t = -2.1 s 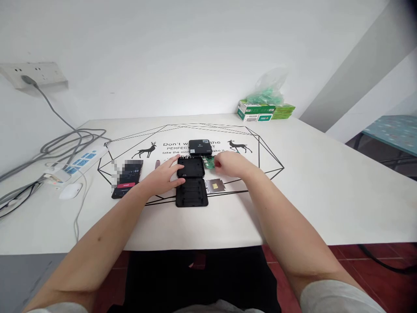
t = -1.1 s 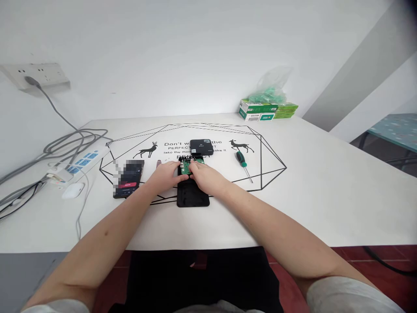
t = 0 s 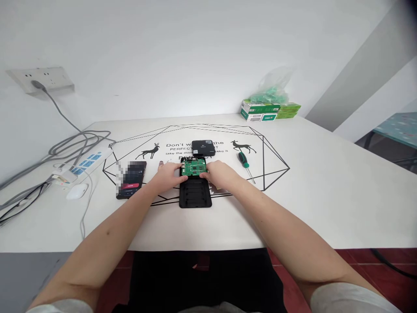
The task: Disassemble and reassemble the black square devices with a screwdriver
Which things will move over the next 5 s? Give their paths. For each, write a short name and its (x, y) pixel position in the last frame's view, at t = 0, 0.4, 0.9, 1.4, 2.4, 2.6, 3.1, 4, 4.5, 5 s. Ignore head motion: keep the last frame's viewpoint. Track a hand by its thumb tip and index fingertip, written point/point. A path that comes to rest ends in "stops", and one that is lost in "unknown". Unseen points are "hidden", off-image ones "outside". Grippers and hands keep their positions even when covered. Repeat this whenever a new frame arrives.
metal plate with yellow pad: (216, 190) (216, 190) (216, 190) (216, 190) (216, 190) (216, 190) (219, 187) (217, 172) (201, 189) (201, 190)
left hand: (186, 176)/(186, 167) (185, 175)/(186, 168) (186, 175)/(187, 169) (186, 174)/(187, 167) (184, 173)/(187, 167) (184, 173)/(187, 168) (186, 195)/(185, 167) (192, 191)/(188, 170) stops
right hand: (202, 175)/(208, 181) (201, 174)/(208, 178) (200, 173)/(207, 177) (203, 173)/(207, 175) (203, 174)/(203, 173) (203, 174)/(204, 175) (224, 199)/(221, 182) (224, 184)/(221, 179) (207, 198)/(210, 193) (205, 202)/(210, 196)

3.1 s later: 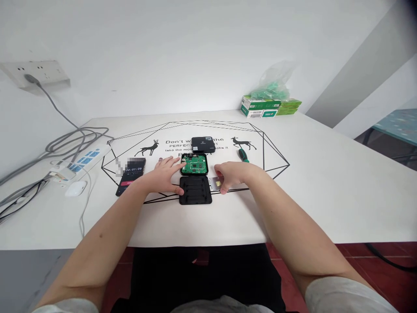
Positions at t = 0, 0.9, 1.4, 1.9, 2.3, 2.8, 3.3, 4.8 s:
metal plate with yellow pad: (219, 183) (217, 169) (201, 186) stops
green and black screwdriver: (244, 157) (244, 157) (244, 157) (244, 157) (244, 157) (244, 157) hidden (207, 148)
left hand: (185, 191)/(185, 164) (191, 188)/(188, 167) (191, 187)/(189, 168) (191, 189)/(189, 169) (191, 189)/(188, 169) (191, 188)/(188, 168) (190, 187)/(188, 164) (174, 153)/(173, 159)
right hand: (224, 195)/(221, 178) (223, 181)/(221, 176) (207, 194)/(210, 190) (204, 198)/(209, 192) (206, 199)/(209, 193) (205, 199)/(208, 193) (227, 156)/(234, 150) (203, 147)/(209, 145)

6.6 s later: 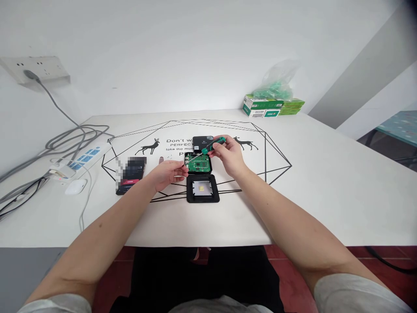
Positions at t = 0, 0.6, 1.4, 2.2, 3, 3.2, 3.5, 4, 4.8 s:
green and black screwdriver: (208, 149) (206, 151) (199, 160) (195, 162) (198, 161) stops
tiny screw: (185, 165) (190, 172) (194, 183) stops
left hand: (187, 162)/(184, 168) (194, 170)/(189, 177) (188, 178)/(189, 180) (191, 182)/(194, 181) (191, 180)/(194, 172) stops
right hand: (211, 144)/(214, 140) (209, 147)/(212, 134) (198, 160)/(193, 142) (198, 161)/(192, 149) (201, 155)/(198, 147) (198, 158)/(203, 150) (197, 159)/(202, 149) (197, 159)/(192, 149) (198, 159)/(205, 152)

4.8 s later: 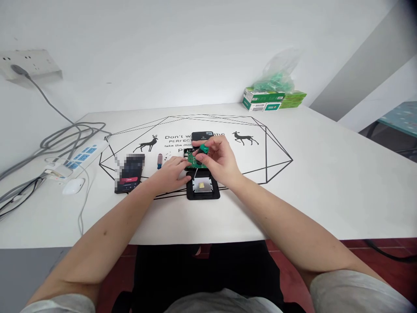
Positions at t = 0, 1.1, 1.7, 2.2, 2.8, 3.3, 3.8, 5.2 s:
green and black screwdriver: (201, 156) (201, 157) (196, 155) (200, 155) (197, 156) (198, 154) (198, 157) (184, 154)
right hand: (197, 156)/(204, 148) (194, 158)/(198, 146) (199, 152)/(192, 141) (198, 155)/(203, 149) (203, 151)/(191, 144) (197, 152)/(193, 141) (193, 158)/(195, 147) (188, 156)/(186, 149)

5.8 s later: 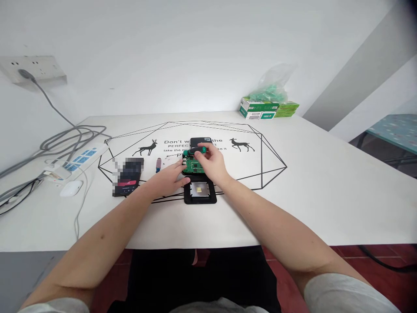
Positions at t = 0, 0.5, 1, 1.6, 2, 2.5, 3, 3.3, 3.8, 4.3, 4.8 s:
green and black screwdriver: (193, 154) (206, 150) (205, 151) (206, 152) (206, 151) (207, 154) (194, 171) stops
tiny screw: hidden (181, 160) (182, 162) (182, 163) (185, 169) (193, 181) (194, 194) hidden hidden hidden hidden
left hand: (187, 179)/(188, 170) (183, 168)/(181, 158) (180, 164)/(180, 166) (180, 165)/(179, 168) (183, 170)/(181, 174) (194, 184)/(189, 184) (194, 195)/(192, 197) (193, 194)/(192, 198) stops
right hand: (195, 153)/(197, 148) (214, 141)/(216, 141) (212, 141)/(215, 142) (211, 141)/(215, 142) (206, 148)/(211, 139) (207, 154)/(213, 139) (193, 171)/(189, 157) (189, 174)/(185, 159) (195, 170)/(186, 161) (192, 170)/(188, 157) (188, 176)/(187, 161)

